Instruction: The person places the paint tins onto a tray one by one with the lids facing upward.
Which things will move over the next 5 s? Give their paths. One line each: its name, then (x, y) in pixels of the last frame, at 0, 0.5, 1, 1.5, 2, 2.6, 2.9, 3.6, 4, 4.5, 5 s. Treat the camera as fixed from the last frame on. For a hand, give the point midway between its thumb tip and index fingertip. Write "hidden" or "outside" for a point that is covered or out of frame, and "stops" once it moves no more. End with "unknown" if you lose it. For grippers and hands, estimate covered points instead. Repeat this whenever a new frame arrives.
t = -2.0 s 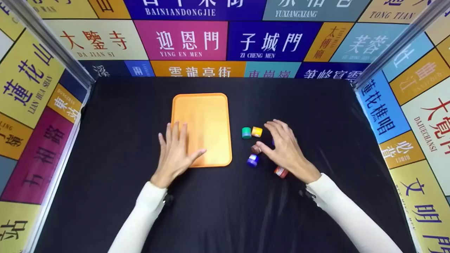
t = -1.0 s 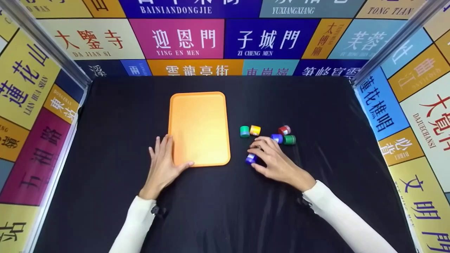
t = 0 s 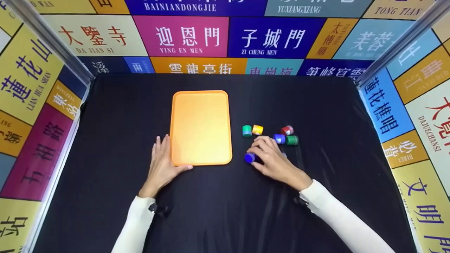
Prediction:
blue-violet paint tin: (250, 158) (244, 149) (235, 148) (220, 148) (205, 148) (195, 151) (192, 152) stops
right hand: (254, 153) (247, 147) (237, 145) (223, 146) (209, 148) (197, 149) (195, 150) (202, 147) (217, 141) (235, 139) (250, 141)

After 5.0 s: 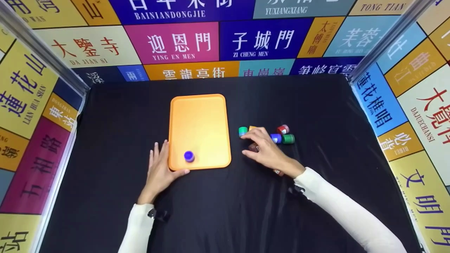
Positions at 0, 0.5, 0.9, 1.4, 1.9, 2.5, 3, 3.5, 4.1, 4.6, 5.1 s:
brown paint tin: (254, 148) (254, 148) (255, 147) (255, 148) (250, 147) (239, 148) (229, 149) (215, 153) (207, 156) (203, 156) (203, 156)
right hand: (247, 142) (254, 143) (256, 145) (258, 145) (253, 145) (242, 146) (230, 147) (217, 152) (210, 154) stops

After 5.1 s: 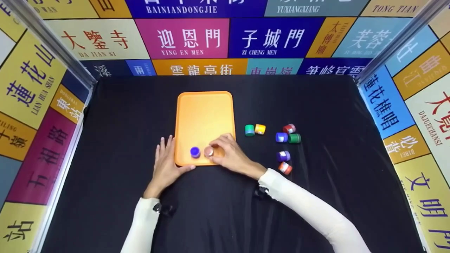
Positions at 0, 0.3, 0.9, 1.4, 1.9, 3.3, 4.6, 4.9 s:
yellow paint tin: (260, 129) (260, 129) (260, 129) (260, 129) (260, 129) (261, 128) (239, 124) (228, 126)
right hand: (213, 149) (219, 147) (233, 137) (247, 128) (261, 122) (262, 127) (240, 123) (231, 125)

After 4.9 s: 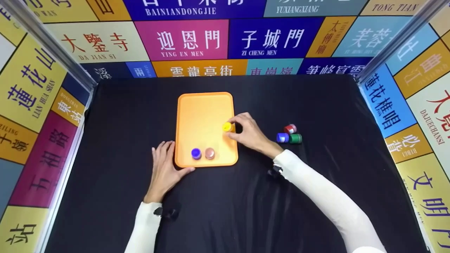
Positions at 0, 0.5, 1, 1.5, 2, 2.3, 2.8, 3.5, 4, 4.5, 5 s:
yellow paint tin: (229, 127) (215, 133) (206, 136) (200, 138) stops
right hand: (232, 126) (218, 132) (209, 135) (203, 136) (207, 135) (219, 130) (233, 132) (248, 130) (254, 129) stops

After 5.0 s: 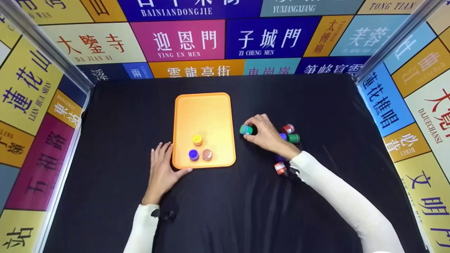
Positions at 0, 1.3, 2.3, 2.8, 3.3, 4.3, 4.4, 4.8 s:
teal green paint tin: (246, 130) (222, 149) (219, 151) stops
right hand: (249, 129) (225, 148) (223, 150) (235, 143) (259, 135) (295, 134) stops

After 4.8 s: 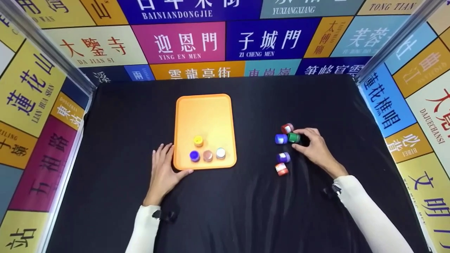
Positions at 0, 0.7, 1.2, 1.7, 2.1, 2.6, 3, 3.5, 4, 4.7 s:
dark green paint tin: (295, 138) (295, 134) (288, 131) (272, 130) (257, 130) (242, 131) (230, 133) (219, 136) (212, 139) (212, 139)
right hand: (297, 136) (299, 133) (292, 128) (275, 126) (259, 126) (244, 128) (232, 131) (221, 134) (214, 136) (224, 132)

